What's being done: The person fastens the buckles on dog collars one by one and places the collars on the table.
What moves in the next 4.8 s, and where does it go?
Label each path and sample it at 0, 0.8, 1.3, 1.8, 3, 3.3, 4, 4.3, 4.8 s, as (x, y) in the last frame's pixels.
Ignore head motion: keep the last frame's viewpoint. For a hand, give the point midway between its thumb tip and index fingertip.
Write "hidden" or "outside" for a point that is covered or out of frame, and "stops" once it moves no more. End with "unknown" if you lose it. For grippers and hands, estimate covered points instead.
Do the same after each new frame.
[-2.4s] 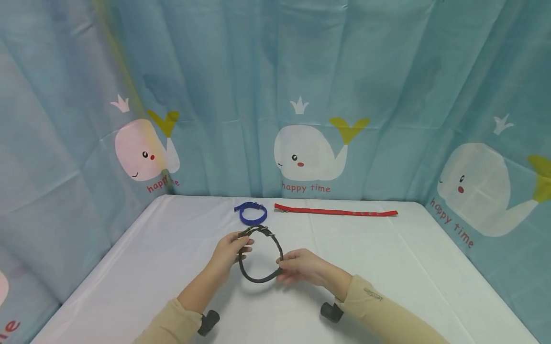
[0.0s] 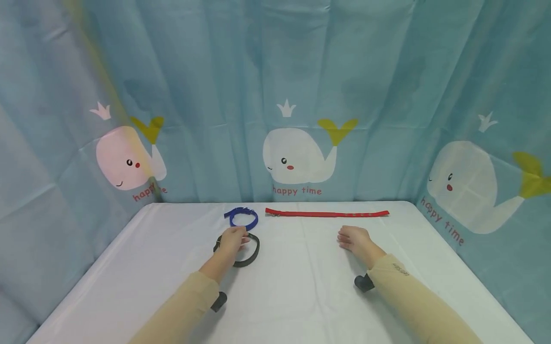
red dog collar: (327, 214) (327, 214) (327, 214) (330, 215) (332, 220) (330, 229) (321, 242) (316, 247) (307, 257)
left hand: (237, 230) (253, 219) (257, 214) (260, 207) (274, 216) (275, 218) (270, 223) (265, 225) (256, 223)
right hand: (338, 231) (372, 221) (385, 218) unknown

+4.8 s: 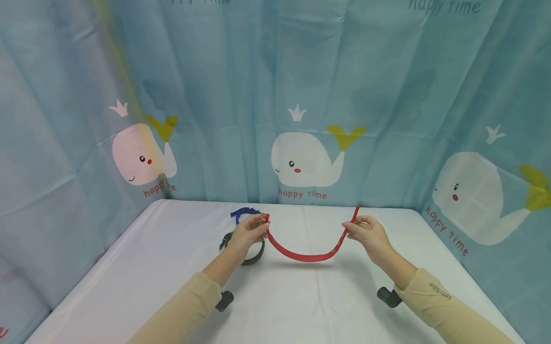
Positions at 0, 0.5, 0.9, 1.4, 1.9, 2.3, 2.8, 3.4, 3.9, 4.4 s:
red dog collar: (312, 258) (306, 261) (303, 256) (302, 248) (301, 249) (301, 252) (300, 251) (300, 254) (301, 252) (298, 250)
left hand: (263, 222) (262, 222) (265, 224) (269, 226) (274, 229) (279, 233) (279, 235) (280, 239) (283, 238) (279, 234)
right hand: (345, 222) (334, 224) (322, 230) (305, 235) (298, 235) (296, 238) (296, 240) stops

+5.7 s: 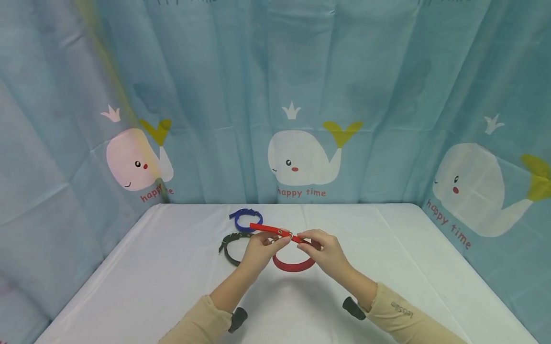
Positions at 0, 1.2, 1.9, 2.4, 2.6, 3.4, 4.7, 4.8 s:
red dog collar: (293, 250) (292, 257) (287, 256) (285, 258) (284, 257) (284, 261) (284, 266) (284, 266)
left hand: (282, 238) (297, 249) (288, 247) (289, 253) (287, 252) (287, 251) (290, 255) (289, 255)
right hand: (294, 242) (286, 234) (297, 237) (298, 253) (294, 252) (292, 248) (282, 245) (282, 246)

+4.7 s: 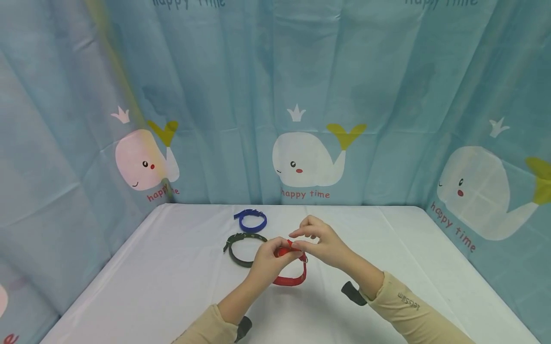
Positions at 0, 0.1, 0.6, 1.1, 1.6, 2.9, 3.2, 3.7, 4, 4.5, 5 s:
right hand: (287, 244) (286, 245) (287, 250) (290, 243) (301, 230) (293, 242) (291, 247) (294, 243) (294, 247) (298, 250) (298, 253)

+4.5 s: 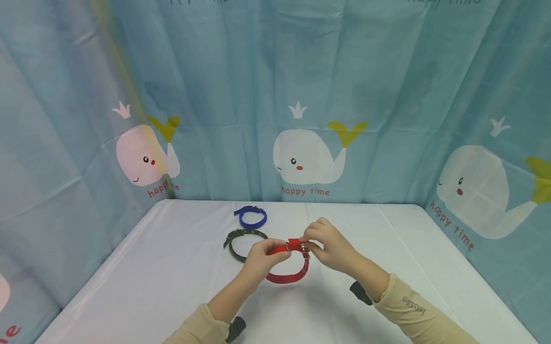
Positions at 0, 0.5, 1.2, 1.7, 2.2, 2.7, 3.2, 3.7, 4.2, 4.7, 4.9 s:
red dog collar: (287, 261) (285, 263) (282, 264) (280, 265) (275, 265) (270, 267) (260, 266) (251, 267) (244, 277) (239, 286) (239, 286)
left hand: (284, 252) (284, 253) (282, 254) (279, 253) (272, 250) (267, 252) (251, 248) (232, 250) (220, 266) (213, 279) (211, 281)
right hand: (298, 247) (298, 250) (295, 253) (289, 253) (286, 250) (279, 252) (270, 257) (261, 275) (257, 282) stops

